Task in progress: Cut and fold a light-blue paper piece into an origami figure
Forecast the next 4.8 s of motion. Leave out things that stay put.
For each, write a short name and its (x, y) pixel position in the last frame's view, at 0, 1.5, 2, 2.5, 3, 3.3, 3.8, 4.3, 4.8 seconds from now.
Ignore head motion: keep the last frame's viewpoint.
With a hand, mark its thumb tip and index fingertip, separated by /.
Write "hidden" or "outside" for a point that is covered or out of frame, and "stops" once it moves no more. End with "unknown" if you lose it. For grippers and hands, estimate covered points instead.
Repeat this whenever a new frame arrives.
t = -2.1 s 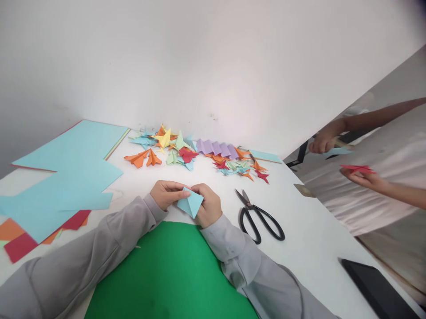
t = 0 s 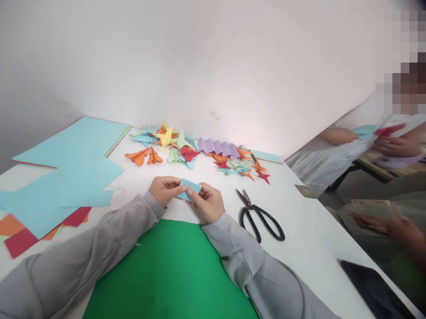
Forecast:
folded light-blue paper: (189, 189) (185, 198) (185, 198) (185, 197) (188, 193) (188, 188) (186, 195) (185, 196) (184, 198)
left hand: (191, 188)/(189, 185) (191, 192)/(189, 190) (191, 194)/(189, 191) (188, 190)/(189, 193) (189, 192)/(183, 192) (186, 186)/(181, 186) (187, 186)/(186, 185) (190, 191)/(188, 189) (189, 190)/(187, 189)
right hand: (187, 190)/(191, 194) (189, 190)/(189, 190) (190, 190)/(190, 189) (189, 189)/(190, 190) (193, 186)/(194, 185) (192, 187)/(193, 185) (183, 196)/(186, 192) stops

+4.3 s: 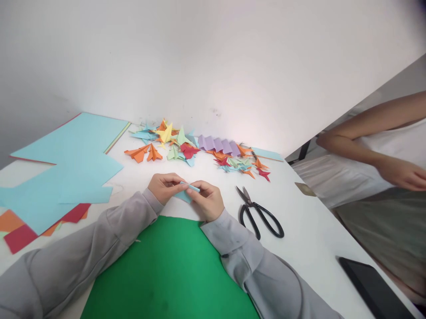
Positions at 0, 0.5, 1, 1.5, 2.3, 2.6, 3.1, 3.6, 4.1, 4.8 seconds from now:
folded light-blue paper: (184, 193) (183, 195) (182, 195) (181, 196) (181, 196) (182, 192) (185, 184) (189, 188) (192, 184) (185, 191)
left hand: (190, 188)/(187, 186) (189, 187)/(187, 186) (188, 186)/(186, 185) (189, 188)/(185, 188) (189, 181)/(183, 187) (190, 183)/(183, 187) (189, 185)/(183, 193) (194, 191)/(188, 191) (185, 174)/(184, 179) (190, 182)/(188, 186)
right hand: (185, 190)/(186, 190) (186, 189)/(187, 191) (188, 186)/(189, 189) (187, 187)/(188, 190) (188, 185)/(190, 191) (189, 183)/(188, 189) (194, 180)/(195, 185) (193, 181)/(196, 187) (198, 177)/(200, 183) (192, 183)/(191, 191)

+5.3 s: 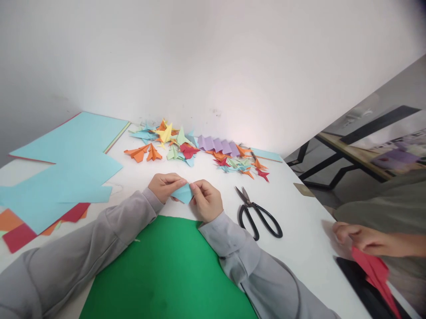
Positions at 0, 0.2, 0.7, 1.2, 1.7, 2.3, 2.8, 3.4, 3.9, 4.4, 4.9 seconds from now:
folded light-blue paper: (182, 193) (182, 192) (187, 179) (188, 177) (186, 181) (186, 187) (178, 199) (178, 196) (185, 200) (182, 192) (188, 182)
left hand: (188, 181)/(189, 185) (187, 179)/(188, 183) (183, 174)/(182, 171) (187, 183)/(177, 167) (191, 188)/(185, 180) (189, 183)/(185, 185) (192, 191)/(186, 190) (188, 183)/(180, 188) (191, 188)/(185, 191) (188, 181)/(174, 187) (185, 180)/(185, 167)
right hand: (191, 184)/(190, 192) (191, 184)/(189, 191) (192, 184)/(191, 179) (191, 185)/(195, 173) (190, 183)/(190, 185) (188, 185)/(189, 189) (182, 194)/(183, 199) (186, 186)/(188, 194) (190, 183)/(192, 194) (187, 185)/(188, 193) (198, 177)/(195, 188)

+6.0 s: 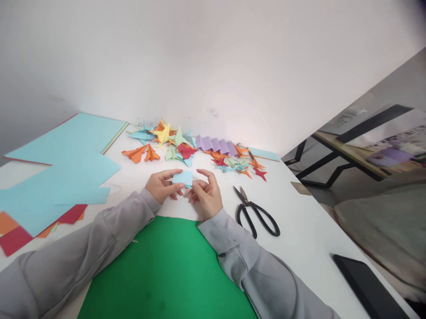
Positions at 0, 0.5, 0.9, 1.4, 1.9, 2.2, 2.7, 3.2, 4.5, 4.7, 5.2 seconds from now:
left hand: (187, 186)/(183, 171) (183, 178)/(180, 169) (184, 182)/(178, 173) (185, 184)/(183, 182) (186, 186)/(182, 183) (184, 185)/(181, 183) (185, 186)/(183, 185) (187, 186)/(181, 186) (188, 187)/(177, 189) (188, 187)/(174, 186) (191, 192)/(176, 177)
right hand: (192, 181)/(195, 174) (191, 186)/(191, 183) (190, 187)/(190, 185) (187, 188)/(186, 184) (186, 187)/(187, 182) (187, 184)/(189, 182) (188, 183)/(192, 182) (190, 181)/(192, 183) (190, 181)/(195, 183) stops

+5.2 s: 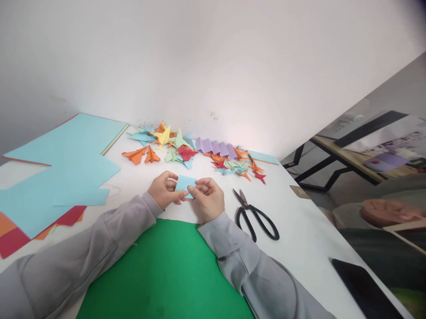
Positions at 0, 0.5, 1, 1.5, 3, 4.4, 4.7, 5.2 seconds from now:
left hand: (192, 195)/(177, 180) (191, 196)/(178, 181) (193, 195)/(187, 196) (191, 190)/(186, 197) (189, 189)/(182, 194) (195, 195)/(186, 194) (195, 199)/(186, 199) (195, 203)/(189, 205)
right hand: (189, 186)/(198, 184) (189, 186)/(199, 182) (189, 186)/(196, 181) (187, 186)/(193, 194) (189, 186)/(191, 191) (187, 188)/(189, 197) (184, 189)/(188, 200) (184, 195)/(184, 207)

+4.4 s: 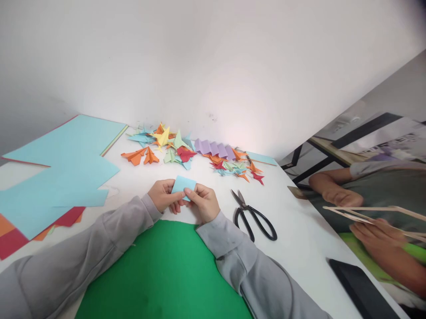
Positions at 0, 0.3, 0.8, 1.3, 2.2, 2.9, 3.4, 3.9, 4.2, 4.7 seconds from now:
left hand: (193, 196)/(184, 195) (193, 199)/(185, 200) (193, 203)/(187, 205) (192, 198)/(174, 197) (190, 195)/(179, 197) (183, 179)/(174, 194) (179, 176)/(170, 191) (183, 183)/(179, 183) (186, 185)/(180, 184) (186, 187)/(183, 186)
right hand: (185, 189)/(187, 198) (183, 190)/(187, 200) (182, 196)/(183, 208) (184, 192)/(191, 207) (184, 190)/(181, 207) (182, 191)/(185, 210) (180, 192)/(180, 209) (198, 179)/(187, 194) (194, 183)/(195, 180) (193, 184)/(192, 184)

